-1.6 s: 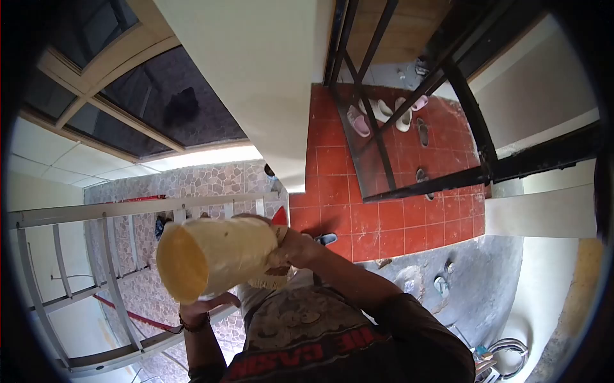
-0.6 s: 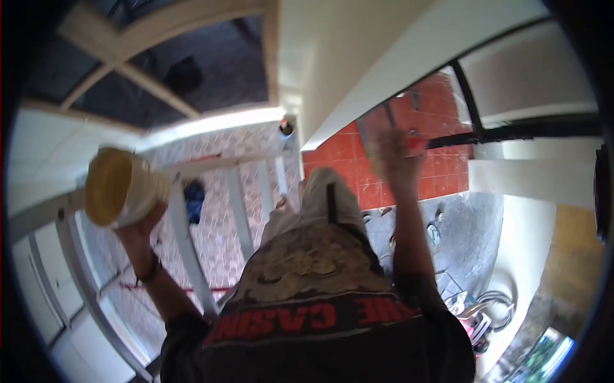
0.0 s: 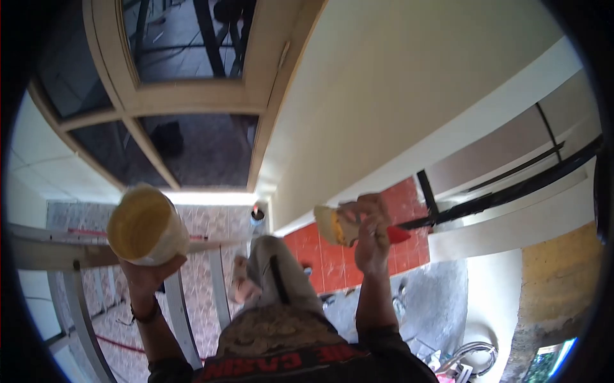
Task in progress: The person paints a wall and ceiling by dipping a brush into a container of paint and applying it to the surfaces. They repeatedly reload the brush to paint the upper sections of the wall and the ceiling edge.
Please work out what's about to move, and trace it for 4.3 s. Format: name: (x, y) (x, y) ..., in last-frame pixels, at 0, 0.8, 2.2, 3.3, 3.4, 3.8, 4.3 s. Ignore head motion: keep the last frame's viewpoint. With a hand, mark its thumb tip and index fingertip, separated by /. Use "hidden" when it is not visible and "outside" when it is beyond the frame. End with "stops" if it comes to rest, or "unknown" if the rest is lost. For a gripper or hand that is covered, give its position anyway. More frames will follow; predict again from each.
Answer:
cut plastic paint container: (147, 227) (115, 156) hidden (87, 23) (87, 22) (81, 39) (88, 9)
paintbrush with red-tipped handle: (355, 229) (334, 83) outside (370, 112) (371, 86) hidden hidden
left hand: (179, 260)/(140, 216) (147, 201)/(106, 139) unknown
right hand: (372, 216)/(348, 206) (331, 58)/(332, 81) outside (404, 109)/(407, 102) (390, 94)/(399, 88) unknown

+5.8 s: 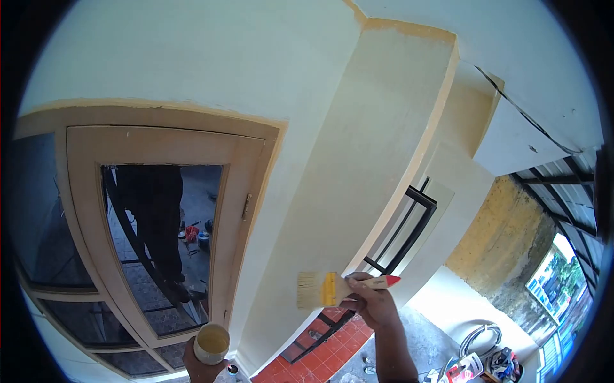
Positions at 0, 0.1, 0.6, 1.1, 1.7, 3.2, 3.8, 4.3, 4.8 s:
cut plastic paint container: (212, 344) (213, 346) (230, 328) (271, 346) (289, 362) (270, 353) (269, 343) (270, 348) (269, 340)
paintbrush with red-tipped handle: (343, 287) (330, 289) (359, 322) (366, 355) (341, 362) (296, 370) (296, 345) (301, 351) (307, 346)
left hand: (227, 362)/(200, 338) (229, 365)/(202, 339) (239, 352)/(217, 320) (275, 361)/(261, 326) (289, 376)/(281, 341) (278, 362)/(261, 326) (280, 353)/(255, 323) (278, 352)/(256, 326) (272, 345)/(251, 321)
right hand: (354, 280)/(347, 279) (340, 282)/(333, 281) (368, 323)/(362, 313) (392, 352)/(383, 338) (340, 359)/(350, 347) (290, 374)/(287, 369) (272, 359)/(294, 336) (282, 359)/(302, 348) (292, 354)/(305, 344)

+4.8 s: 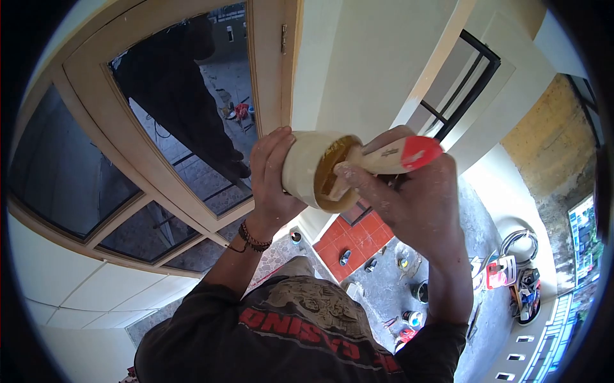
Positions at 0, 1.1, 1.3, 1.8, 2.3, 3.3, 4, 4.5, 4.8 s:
cut plastic paint container: (321, 170) (328, 174) (333, 176) (328, 191) (337, 193) (359, 197) (355, 178) (308, 175) (274, 164)
paintbrush with red-tipped handle: (371, 162) (368, 179) (379, 165) (379, 175) (407, 184) (428, 205) (415, 160) (503, 89) hidden
left hand: (327, 180)/(296, 141) (329, 208)/(322, 153) (329, 211)/(322, 155) (329, 224)/(327, 168) (332, 224)/(333, 164) (348, 230)/(355, 169) (356, 216)/(347, 163) (321, 209)/(301, 165) (291, 198)/(271, 160)
right hand: (351, 174)/(369, 161) (371, 198)/(371, 183) (381, 176)/(381, 153) (379, 178)/(378, 159) (405, 192)/(405, 167) (421, 221)/(432, 202) (444, 174)/(430, 163) (524, 112)/(514, 102) unknown

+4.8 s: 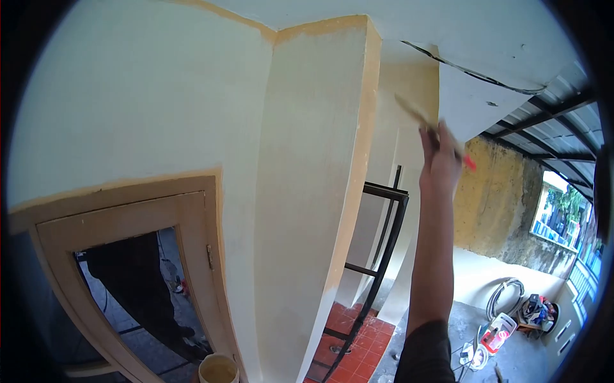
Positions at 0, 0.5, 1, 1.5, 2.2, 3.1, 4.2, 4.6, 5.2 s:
cut plastic paint container: (219, 371) (200, 321) (292, 180) (334, 145) (339, 141) stops
paintbrush with red-tipped handle: (432, 129) (419, 70) (443, 80) (438, 78) (410, 48) stops
left hand: outside/(216, 368) (226, 353)/(201, 313) (309, 209)/(297, 168) (354, 161)/(330, 142) stops
right hand: (442, 125)/(438, 126) (420, 58)/(424, 69) (446, 68)/(446, 75) (443, 66)/(441, 69) (407, 39)/(415, 48) (410, 37)/(412, 46) (408, 39)/(411, 49) (407, 42)/(407, 49) (412, 45)/(410, 52)

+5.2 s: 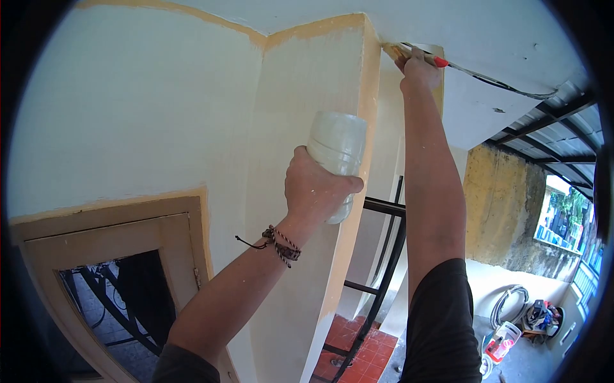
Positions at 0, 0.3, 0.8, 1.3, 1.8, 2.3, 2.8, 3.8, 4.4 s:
paintbrush with red-tipped handle: (413, 55) (407, 43) (418, 50) (405, 27) (410, 16) (407, 18) (407, 21) (415, 44) (414, 66)
right hand: (416, 47)/(414, 55) (407, 34)/(406, 43) (420, 39)/(421, 46) (408, 19)/(408, 27) (418, 6)/(414, 14) (410, 7)/(410, 17) (409, 11)/(413, 20) (421, 33)/(413, 41) (423, 53)/(419, 58)

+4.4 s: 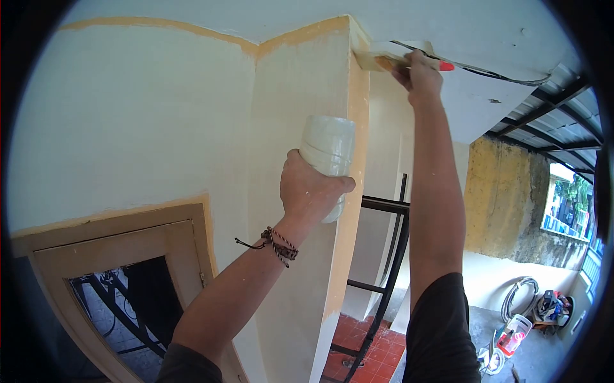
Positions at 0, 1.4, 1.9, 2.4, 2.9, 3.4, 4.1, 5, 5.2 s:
paintbrush with red-tipped handle: (401, 63) (402, 71) (406, 52) (397, 51) (397, 42) (408, 51) (387, 49) (397, 38) (382, 94)
right hand: (409, 50)/(406, 55) (411, 58)/(410, 65) (412, 48)/(412, 54) (399, 38)/(401, 45) (406, 35)/(405, 41) (412, 53)/(410, 46) (389, 56)/(387, 48) (396, 46)/(396, 41) (384, 99)/(385, 94)

